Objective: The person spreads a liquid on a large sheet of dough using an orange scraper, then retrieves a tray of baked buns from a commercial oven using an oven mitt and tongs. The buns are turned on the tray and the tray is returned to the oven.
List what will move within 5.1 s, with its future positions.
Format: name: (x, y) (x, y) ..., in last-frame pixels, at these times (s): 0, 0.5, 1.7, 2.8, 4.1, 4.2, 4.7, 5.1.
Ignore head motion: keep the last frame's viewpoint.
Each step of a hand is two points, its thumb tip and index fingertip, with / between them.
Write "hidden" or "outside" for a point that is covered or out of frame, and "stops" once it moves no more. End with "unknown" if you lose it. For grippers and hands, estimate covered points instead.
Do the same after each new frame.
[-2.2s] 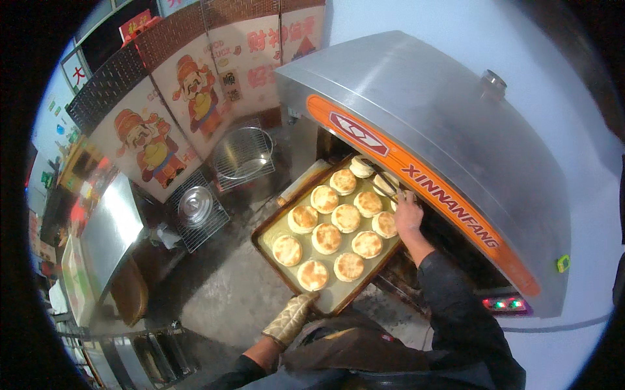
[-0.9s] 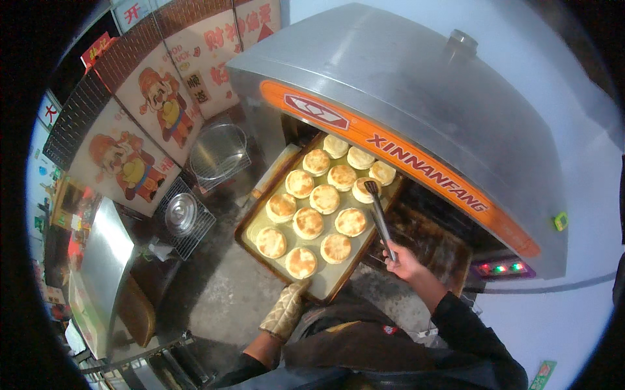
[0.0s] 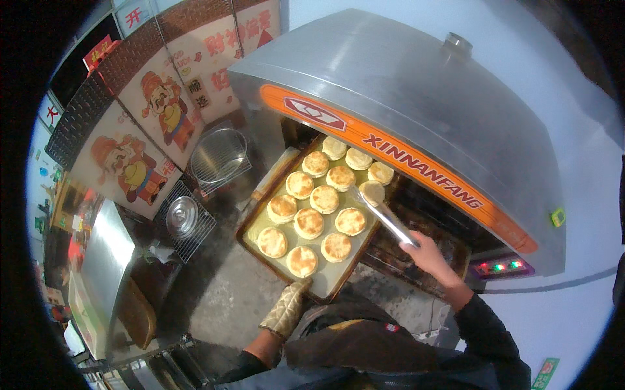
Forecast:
metal tongs: (389, 218) (362, 200) (343, 189) (381, 209) (354, 213) (350, 212) (356, 229) (370, 241)
round baked bun: (324, 199) (324, 199) (324, 199) (324, 199) (317, 198) (315, 198) (309, 212) (306, 205)
round baked bun: (351, 221) (351, 221) (351, 221) (351, 221) (338, 216) (336, 215) (347, 219) (348, 212)
right hand: (403, 244)/(407, 232) (374, 216)/(370, 223) (358, 201)/(360, 209) (400, 232)/(405, 214) (380, 235)/(380, 241) (374, 233)/(374, 237) (384, 252)/(383, 233) (389, 270)/(394, 249)

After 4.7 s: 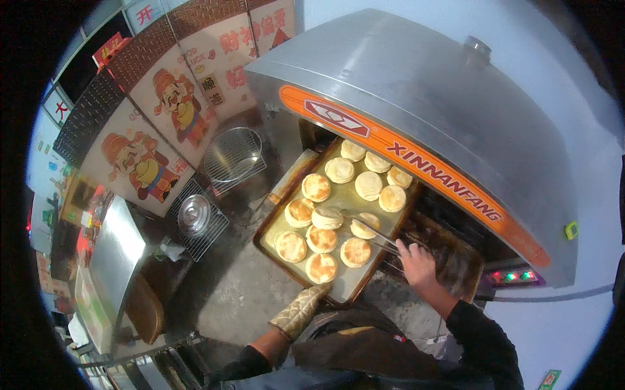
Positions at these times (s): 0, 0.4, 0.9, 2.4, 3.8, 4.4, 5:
metal tongs: (373, 235) (388, 249) (368, 226) (377, 242) (387, 257) (379, 278) (338, 235)
round baked bun: (327, 217) (324, 211) (339, 205) (344, 192) stops
round baked bun: (365, 225) (366, 218) (366, 217) (373, 209) stops
round baked bun: (321, 239) (321, 239) (321, 239) (321, 239) (321, 239) (321, 239) (317, 221)
round baked bun: (354, 252) (354, 252) (354, 252) (354, 252) (363, 228) (365, 235) (365, 235)
left hand: (329, 283)/(338, 285) (324, 291)/(334, 292) (325, 290)/(331, 292) (326, 288)/(332, 292) (298, 270)/(313, 269) (303, 268)/(318, 264) (303, 264)/(316, 261)
right hand: (401, 259)/(401, 240) (405, 278)/(411, 257) (387, 259)/(392, 239) (402, 274)/(406, 257) (407, 299)/(417, 282) (405, 311)/(408, 303) (360, 261)/(361, 268)

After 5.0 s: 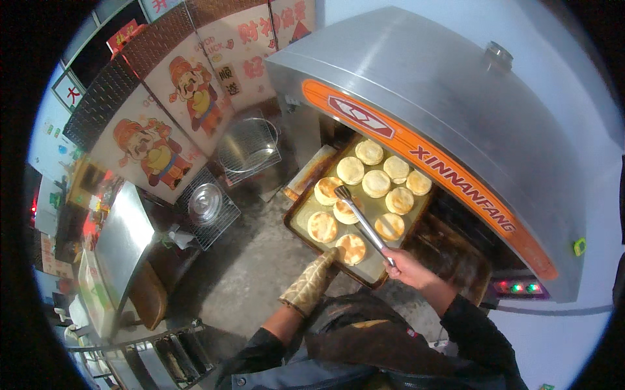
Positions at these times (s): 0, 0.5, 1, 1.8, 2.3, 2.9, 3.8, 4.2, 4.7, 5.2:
metal tongs: (364, 224) (369, 216) (413, 267) (362, 241) (362, 244) (361, 254) (386, 251) (398, 293) (371, 271) (336, 293)
baking tray of buns: (361, 207) (363, 204) (360, 201) (365, 208) (370, 209) (362, 200) (368, 203) (370, 207) (369, 206) (369, 232)
round baked bun: (347, 211) (354, 207) (361, 199) stops
round baked bun: (322, 227) (322, 227) (322, 227) (321, 217) (312, 221) (342, 218) stops
round baked bun: (351, 250) (351, 250) (351, 250) (343, 239) (351, 240) (374, 248) stops
left hand: (331, 250)/(342, 248) (327, 248)/(342, 248) (318, 238)/(330, 237) (314, 227)/(324, 223) (315, 238)/(320, 228) (301, 225)/(313, 222) (327, 231)/(333, 232) (325, 240)/(330, 245) (330, 242)/(333, 245) (323, 256)/(325, 251)
right hand: (384, 250)/(383, 257) (396, 246)/(399, 229) (426, 298)/(434, 282) (388, 270)/(386, 271) (395, 268)/(393, 253) (381, 286)/(389, 274) (404, 291)/(408, 272) (413, 328)/(421, 313) (380, 313)/(391, 300) (311, 325)/(327, 327)

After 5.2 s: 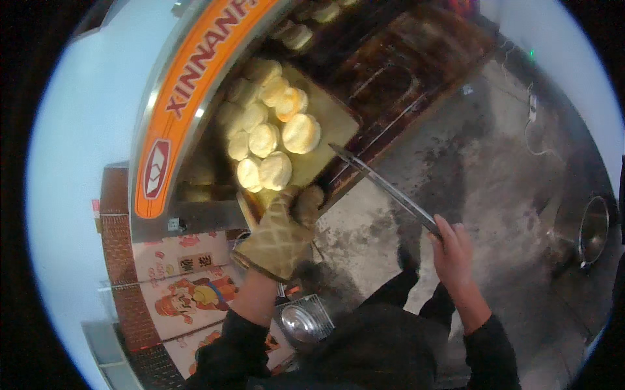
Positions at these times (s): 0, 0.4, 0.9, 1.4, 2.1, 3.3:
metal tongs: (387, 188) (463, 244) (449, 251) (436, 209) (523, 116) (495, 59)
baking tray of buns: (283, 132) (279, 124) (255, 90) (258, 90) hidden hidden
second baking tray of buns: (311, 24) (311, 24) (311, 24) (311, 24) hidden (392, 56)
left hand: (313, 201)/(313, 195) (288, 182)/(284, 168) (260, 133)/(253, 125) (257, 110)/(247, 103) (339, 34)/(326, 33) (437, 122)/(433, 116)
right hand: (433, 237)/(439, 215) (443, 294)/(442, 287) (422, 282)/(429, 277) (428, 259)/(440, 245) (520, 160)/(520, 152) (523, 87)/(526, 96)

